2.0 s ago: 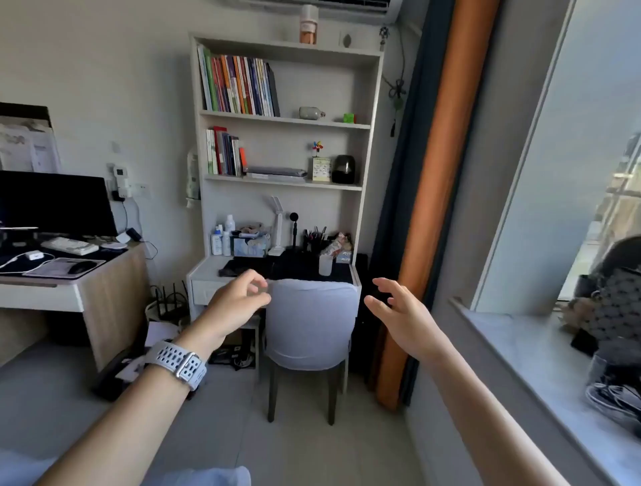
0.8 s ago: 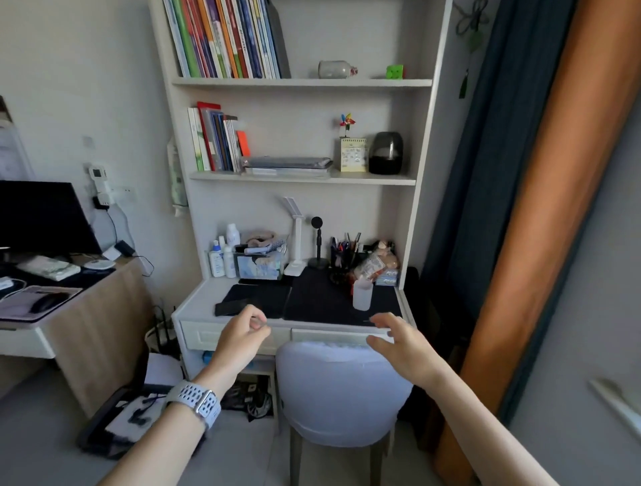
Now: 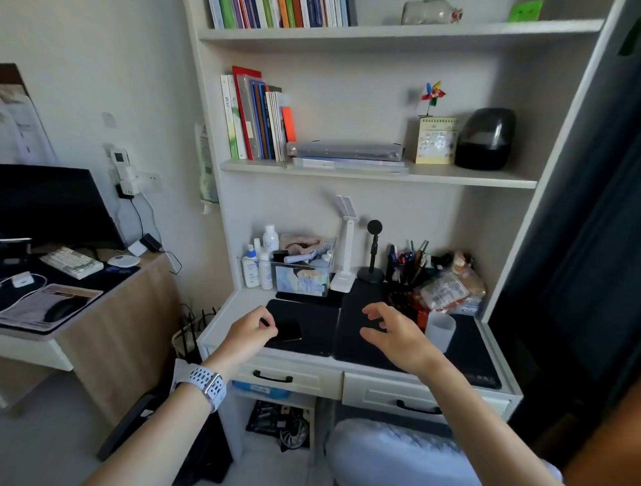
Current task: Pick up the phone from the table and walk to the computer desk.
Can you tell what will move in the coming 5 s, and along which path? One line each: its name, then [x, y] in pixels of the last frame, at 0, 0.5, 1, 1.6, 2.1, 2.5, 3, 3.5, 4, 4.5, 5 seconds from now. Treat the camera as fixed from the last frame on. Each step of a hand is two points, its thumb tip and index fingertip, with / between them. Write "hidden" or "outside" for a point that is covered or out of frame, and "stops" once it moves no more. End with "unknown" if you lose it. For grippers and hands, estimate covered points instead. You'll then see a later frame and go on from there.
dark blue smartphone: [284, 331] [284, 331] [284, 331] [282, 329] [276, 302] [257, 238] [262, 229] [267, 217] [243, 226] [159, 240] outside
left hand: [273, 329]/[275, 328] [265, 313]/[264, 310] [260, 333]/[255, 318] [262, 345]/[270, 323] [275, 311]/[269, 309] [255, 237]/[272, 249] unknown
right hand: [362, 327]/[362, 309] [326, 294]/[327, 283] [304, 293]/[307, 286] [294, 305]/[297, 301] [309, 286]/[304, 282] [311, 246]/[303, 241] [307, 219]/[303, 217] [305, 229]/[305, 226] [284, 226]/[289, 230] [208, 231]/[199, 220] [14, 259]/[0, 251]

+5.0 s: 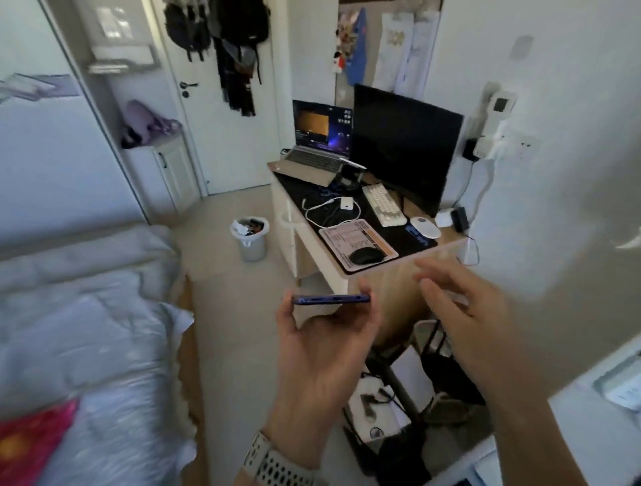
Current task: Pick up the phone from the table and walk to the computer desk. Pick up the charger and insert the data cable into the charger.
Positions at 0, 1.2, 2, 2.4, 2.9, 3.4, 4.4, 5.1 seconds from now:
dark blue smartphone: [332, 299] [266, 206] [271, 158] [301, 171] [315, 192] [323, 202] hidden hidden
white USB charger: [347, 203] [347, 203] [347, 203] [347, 203] [347, 203] [346, 203] [360, 149] [364, 125]
left hand: [305, 280]/[358, 269] [279, 221]/[254, 203] [263, 169]/[255, 150] [293, 180]/[290, 164] [309, 195]/[306, 184] [316, 201]/[311, 193] [356, 135]/[360, 135] [355, 108]/[361, 108]
right hand: [423, 282]/[412, 260] [299, 179]/[293, 174] [299, 154]/[294, 148] [322, 160]/[320, 155] [339, 175]/[337, 171] [339, 193]/[347, 193] [344, 133]/[357, 123] [346, 116]/[359, 100]

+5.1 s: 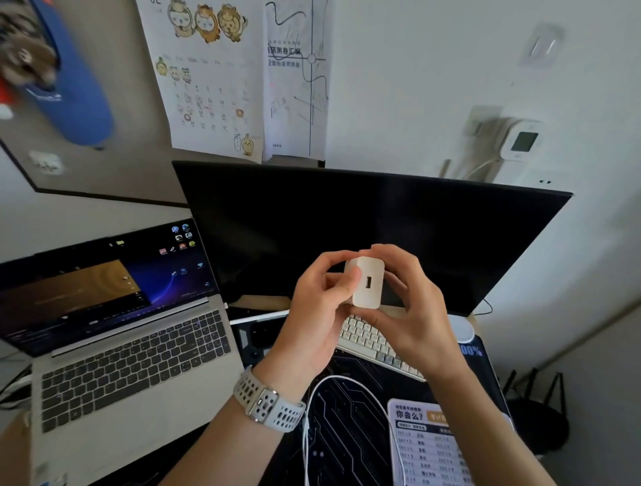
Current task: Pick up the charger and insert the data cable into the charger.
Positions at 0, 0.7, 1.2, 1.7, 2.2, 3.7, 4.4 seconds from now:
white USB charger: [366, 282] [357, 262] [359, 259] [344, 264] [340, 274] [283, 360] [275, 353]
white data cable: [346, 411] [346, 411] [346, 411] [346, 411] [346, 411] [346, 411] [343, 472]
left hand: [355, 270]/[361, 257] [354, 261]/[346, 237] [358, 258]/[347, 236] [347, 285]/[330, 243] [344, 292]/[339, 252] [304, 375]/[291, 358] [299, 365]/[282, 348]
right hand: [349, 308]/[368, 249] [354, 296]/[370, 233] [365, 278]/[380, 225] [336, 282]/[354, 225] [329, 299]/[342, 240] outside [322, 429]/[316, 432]

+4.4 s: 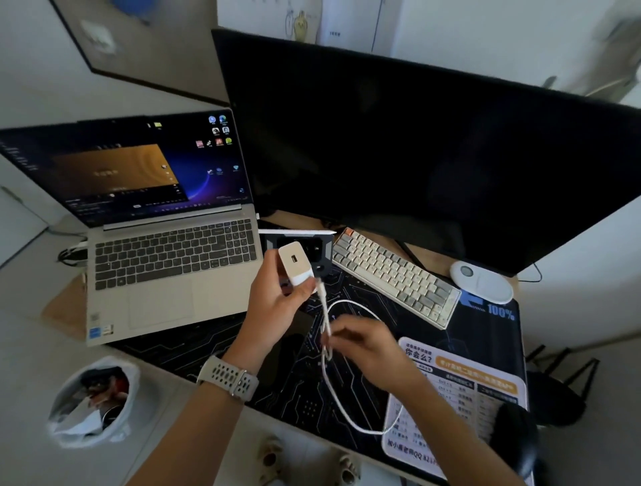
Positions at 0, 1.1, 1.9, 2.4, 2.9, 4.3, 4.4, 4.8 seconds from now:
white USB charger: [295, 265] [397, 169] [330, 121] [390, 186] [393, 180] [319, 194] [308, 201] [281, 214]
white data cable: [339, 376] [406, 318] [359, 284] [357, 366] hidden [313, 315] [312, 312] [306, 294]
left hand: [316, 277]/[302, 257] [421, 174]/[410, 160] [351, 127]/[339, 113] [410, 224]/[400, 171] [420, 216]/[406, 159] [340, 212]/[328, 182] [327, 220]/[316, 187] [296, 232]/[289, 198]
right hand: [328, 340]/[322, 342] [402, 212]/[389, 204] [466, 225]/[445, 251] [455, 170]/[422, 163] [471, 121]/[450, 100] [338, 295]/[337, 298] [337, 304]/[342, 309] [342, 283]/[342, 292]

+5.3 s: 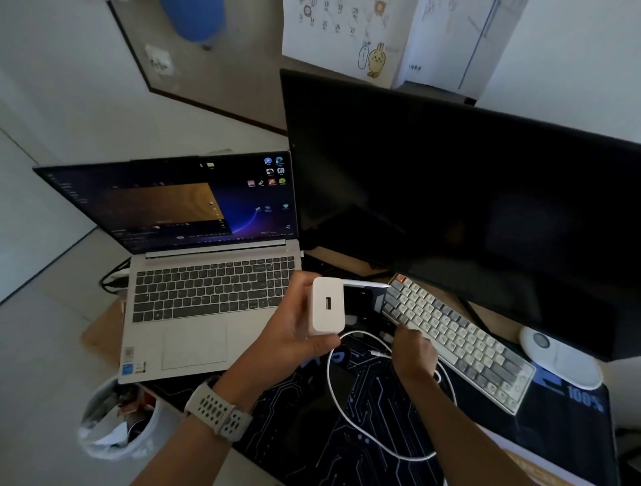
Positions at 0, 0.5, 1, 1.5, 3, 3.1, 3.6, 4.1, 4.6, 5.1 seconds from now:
white USB charger: [327, 306] [413, 301] [587, 331] hidden hidden hidden outside outside outside outside
white data cable: [373, 406] [441, 483] hidden hidden hidden hidden hidden hidden hidden hidden
left hand: [342, 335]/[331, 290] [435, 337]/[421, 285] outside/[583, 291] unknown
right hand: [401, 341]/[400, 338] [445, 312]/[451, 315] outside unknown

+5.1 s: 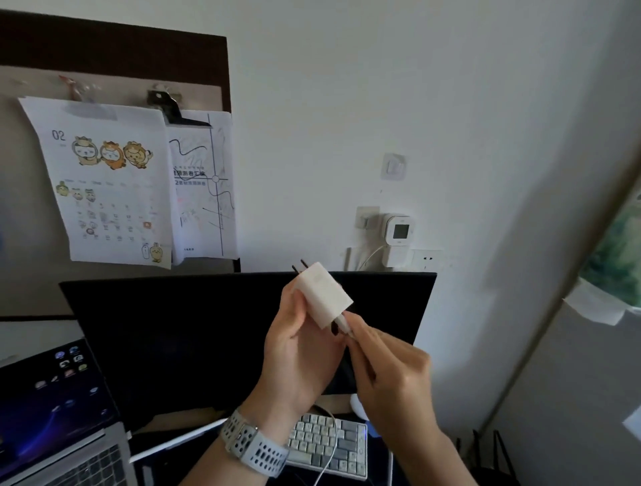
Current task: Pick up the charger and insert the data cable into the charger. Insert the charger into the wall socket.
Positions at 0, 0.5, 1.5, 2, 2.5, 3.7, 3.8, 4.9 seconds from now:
white USB charger: [324, 294] [368, 288] [451, 282] [473, 291] [447, 268] [436, 264] stops
white data cable: [333, 441] [382, 415] [474, 365] [491, 368] [464, 351] [466, 346] [466, 345] [464, 356]
left hand: [306, 285]/[333, 286] [363, 279]/[376, 264] [465, 278]/[449, 277] [478, 288]/[482, 300] [455, 267]/[454, 273] [439, 258]/[445, 269] [439, 258]/[444, 270] [434, 263]/[442, 272]
right hand: [353, 329]/[345, 313] [386, 325]/[384, 300] [453, 294]/[455, 295] [471, 302]/[483, 308] [455, 273]/[464, 283] [443, 264]/[452, 273] [443, 265]/[452, 273] [444, 273]/[450, 275]

